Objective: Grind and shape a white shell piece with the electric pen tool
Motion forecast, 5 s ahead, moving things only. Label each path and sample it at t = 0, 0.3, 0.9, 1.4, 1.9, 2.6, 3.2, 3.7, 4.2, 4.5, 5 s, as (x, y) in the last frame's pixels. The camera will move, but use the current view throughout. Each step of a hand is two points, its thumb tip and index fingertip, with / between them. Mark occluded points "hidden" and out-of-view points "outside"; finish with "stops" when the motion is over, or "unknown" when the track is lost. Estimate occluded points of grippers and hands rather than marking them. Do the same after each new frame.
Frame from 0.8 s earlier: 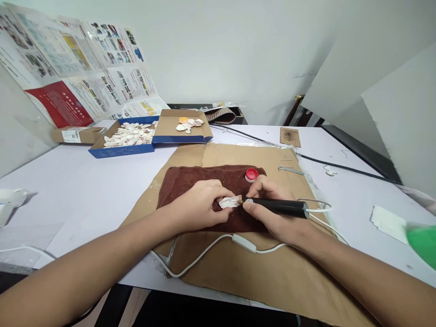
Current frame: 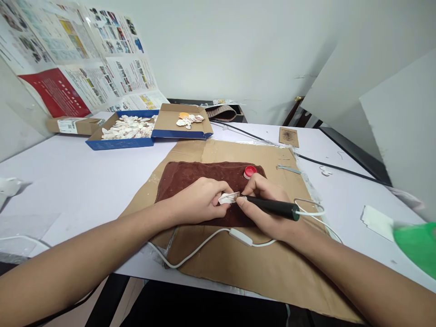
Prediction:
black electric pen tool with white cord: (270, 206) (269, 206) (268, 196) (267, 195) (268, 197) (266, 217) (264, 223) (263, 224) (264, 222) (267, 209) (267, 209)
right hand: (239, 197)/(252, 202) (238, 198)/(249, 200) (239, 193)/(251, 196) (239, 193)/(251, 196) (239, 193)/(251, 197) (235, 207)/(250, 208) (237, 208)/(249, 212) (237, 209)/(250, 214) (235, 209)/(250, 211) (236, 201)/(248, 203) (236, 202)/(248, 205)

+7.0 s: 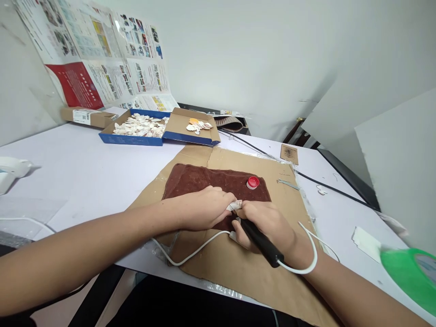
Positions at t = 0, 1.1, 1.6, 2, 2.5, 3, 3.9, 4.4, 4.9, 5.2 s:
black electric pen tool with white cord: (259, 240) (255, 225) (261, 207) (271, 219) (267, 227) (256, 245) (270, 229) (262, 244) (259, 243) (260, 241)
right hand: (238, 219)/(245, 227) (236, 210)/(245, 215) (238, 204)/(249, 209) (244, 214)/(245, 213) (241, 214)/(246, 215) (238, 220)/(241, 233) (248, 218)/(255, 223) (240, 224)/(244, 232) (238, 222)/(240, 227) (238, 220)/(241, 226)

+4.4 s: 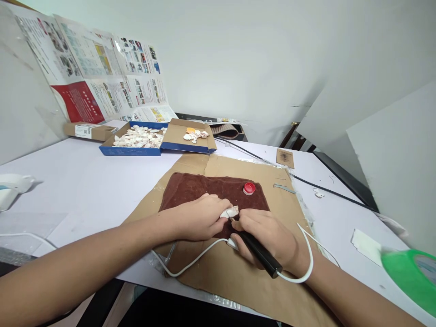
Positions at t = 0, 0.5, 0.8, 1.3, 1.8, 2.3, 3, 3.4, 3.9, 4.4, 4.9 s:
black electric pen tool with white cord: (258, 251) (255, 250) (256, 247) (263, 228) (267, 221) (265, 230) (264, 235) (263, 238) stops
left hand: (227, 217)/(224, 221) (227, 218)/(229, 215) (224, 222)/(228, 219) (226, 218)/(229, 220) (223, 216)/(233, 218) (223, 216)/(235, 215) (224, 216)/(234, 217) (224, 216)/(230, 219) (224, 217)/(228, 219) (224, 217)/(225, 220) (223, 217)/(224, 220)
right hand: (236, 231)/(240, 239) (234, 229)/(236, 234) (234, 226)/(237, 233) (237, 216)/(246, 222) (241, 213)/(252, 219) (242, 220)/(251, 227) (242, 223)/(251, 230) (242, 225)/(250, 232) stops

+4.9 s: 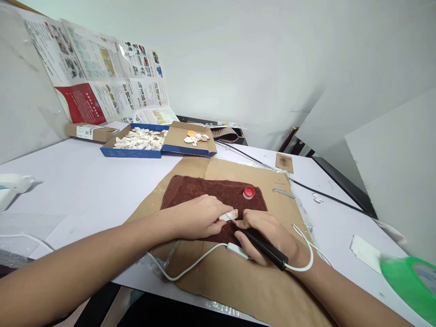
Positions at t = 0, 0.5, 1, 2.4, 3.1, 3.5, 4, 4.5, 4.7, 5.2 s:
black electric pen tool with white cord: (262, 246) (262, 247) (262, 248) (262, 246) (265, 233) (267, 226) (267, 219) (266, 215) stops
right hand: (241, 230)/(247, 238) (241, 231)/(246, 238) (241, 231)/(245, 239) (239, 230)/(246, 237) (241, 225)/(252, 230) (241, 220)/(251, 225) (241, 216)/(247, 220) stops

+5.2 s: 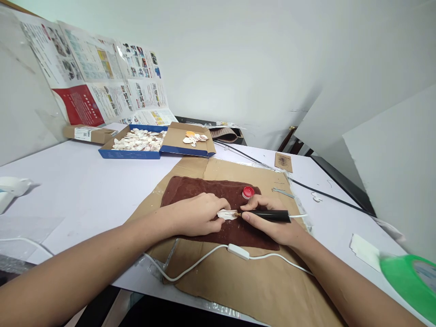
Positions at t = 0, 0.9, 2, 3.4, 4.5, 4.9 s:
white shell piece: (228, 214) (227, 215) (229, 203) (245, 184) stops
black electric pen tool with white cord: (265, 215) (265, 217) (297, 202) (278, 191) stops
left hand: (220, 220)/(226, 217) (220, 221)/(221, 221) (224, 205)/(223, 208) (240, 182)/(244, 181) stops
right hand: (240, 213)/(247, 217) (239, 214)/(249, 220) (269, 188)/(275, 201) (258, 183)/(256, 182) stops

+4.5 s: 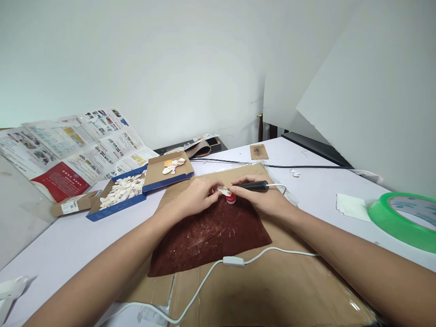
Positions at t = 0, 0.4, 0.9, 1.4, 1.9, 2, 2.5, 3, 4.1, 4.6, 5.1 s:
white shell piece: (225, 192) (225, 191) (226, 193) (225, 192) (226, 191) (225, 191) (218, 187) (219, 178) (213, 212) (212, 225) (213, 226)
black electric pen tool with white cord: (250, 186) (250, 186) (252, 185) (251, 185) (252, 186) (252, 185) (265, 174) (254, 180) (263, 183) (240, 217) (238, 222)
left hand: (219, 192)/(224, 189) (218, 192)/(224, 189) (220, 193)/(226, 190) (218, 193)/(225, 190) (220, 194)/(228, 191) (220, 194)/(227, 191) (214, 189)/(216, 186) (220, 178)/(219, 180) (213, 216)/(211, 213) (204, 233)/(212, 224) (206, 233)/(210, 229)
right hand: (230, 187)/(232, 186) (230, 187)/(231, 186) (232, 185)/(233, 187) (233, 186)/(234, 191) (233, 186)/(235, 192) (233, 186)/(235, 192) (244, 166)/(246, 160) (234, 175)/(238, 169) (238, 178)/(235, 179) (222, 222)/(221, 221) (221, 226)/(224, 226)

